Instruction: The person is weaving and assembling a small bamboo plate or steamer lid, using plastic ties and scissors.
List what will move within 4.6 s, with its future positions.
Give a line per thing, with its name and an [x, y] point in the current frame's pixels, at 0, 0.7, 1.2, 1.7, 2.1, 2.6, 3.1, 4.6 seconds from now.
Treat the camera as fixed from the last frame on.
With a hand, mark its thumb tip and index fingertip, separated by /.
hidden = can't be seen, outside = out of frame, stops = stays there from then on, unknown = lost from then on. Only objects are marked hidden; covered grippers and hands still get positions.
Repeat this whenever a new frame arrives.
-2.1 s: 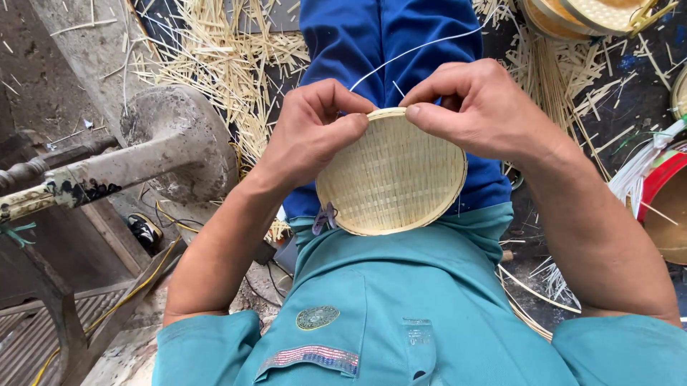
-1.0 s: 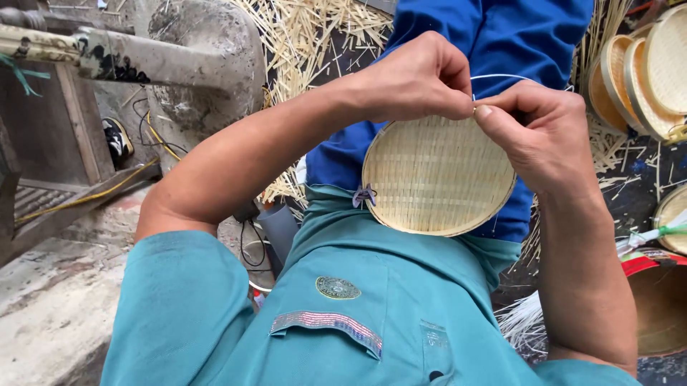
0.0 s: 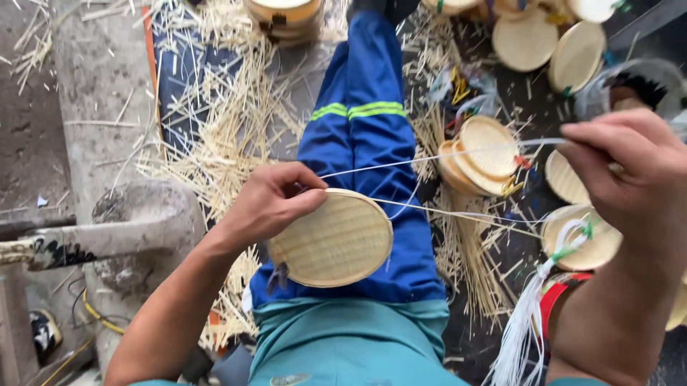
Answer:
round woven bamboo plate: [331, 238] [345, 255] [312, 225] [363, 224] [375, 221] [374, 219] [376, 219] [258, 159]
white plastic binding strip: [429, 159] [330, 295] [313, 270] [334, 288] [389, 265] [441, 268] [447, 238] [354, 213]
left hand: [322, 197]/[324, 194] [343, 229]/[345, 220] [296, 192]/[300, 184] [351, 207]/[352, 197] [368, 219]/[368, 204] [368, 216]/[371, 200] [370, 215]/[370, 200] [206, 132]/[204, 121]
right hand: [553, 151]/[565, 143] [508, 202]/[518, 205] unknown

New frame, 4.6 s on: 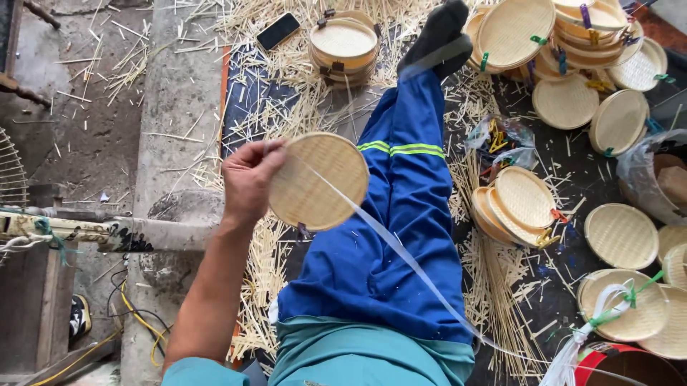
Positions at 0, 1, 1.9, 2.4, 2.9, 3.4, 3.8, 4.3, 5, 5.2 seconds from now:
round woven bamboo plate: [318, 181] [400, 246] [402, 248] [376, 225] [395, 235] [347, 219] [380, 273] [374, 263] [369, 248] [368, 249]
white plastic binding strip: [392, 241] [470, 236] [471, 239] [430, 221] [428, 198] [409, 263] [468, 221] [402, 238] [387, 223] [388, 219]
left hand: [283, 154]/[283, 145] [403, 237]/[409, 222] [404, 239]/[412, 223] [382, 200]/[386, 193] [391, 201]/[394, 193] [330, 170]/[332, 167] [407, 253]/[395, 237] [401, 242]/[408, 197] [388, 215]/[389, 211] [387, 215]/[389, 211]

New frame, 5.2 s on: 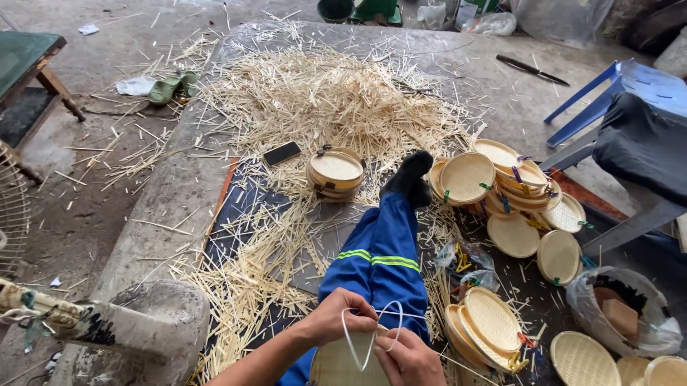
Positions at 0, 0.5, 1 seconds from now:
round woven bamboo plate: [352, 363] [365, 367] [368, 369]
white plastic binding strip: [372, 330] [386, 333] [394, 325]
left hand: [373, 326]/[374, 322] [379, 334]/[380, 332] [388, 343]/[386, 340]
right hand: [378, 351]/[378, 342] [420, 375]/[418, 373] [412, 360]/[395, 340]

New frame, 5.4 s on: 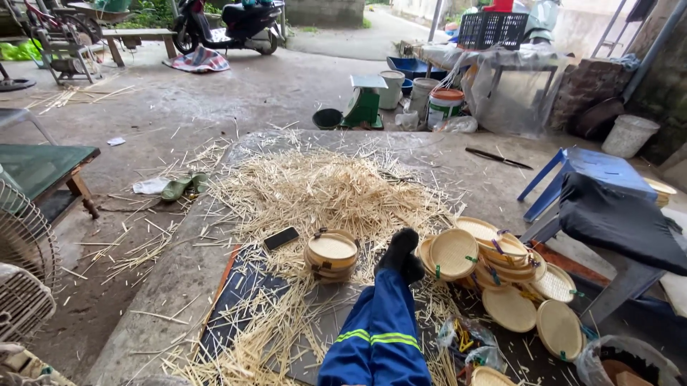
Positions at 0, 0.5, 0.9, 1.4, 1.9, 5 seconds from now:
white plastic binding strip: hidden hidden outside [397, 379] [389, 384] outside

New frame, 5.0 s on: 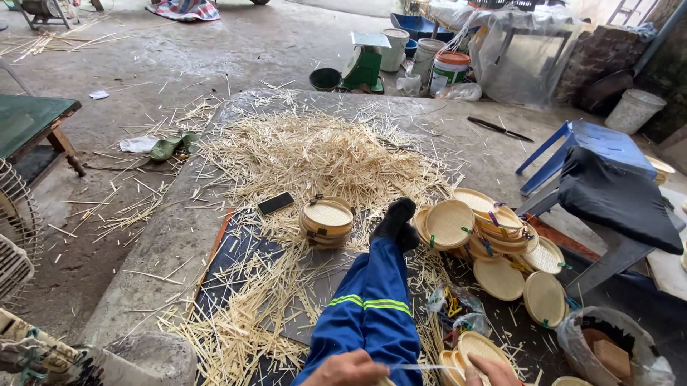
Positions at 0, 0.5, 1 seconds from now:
white plastic binding strip: [419, 367] [371, 350] [373, 359]
left hand: [373, 380]/[387, 368] [354, 360]/[355, 361] [356, 365]/[362, 368]

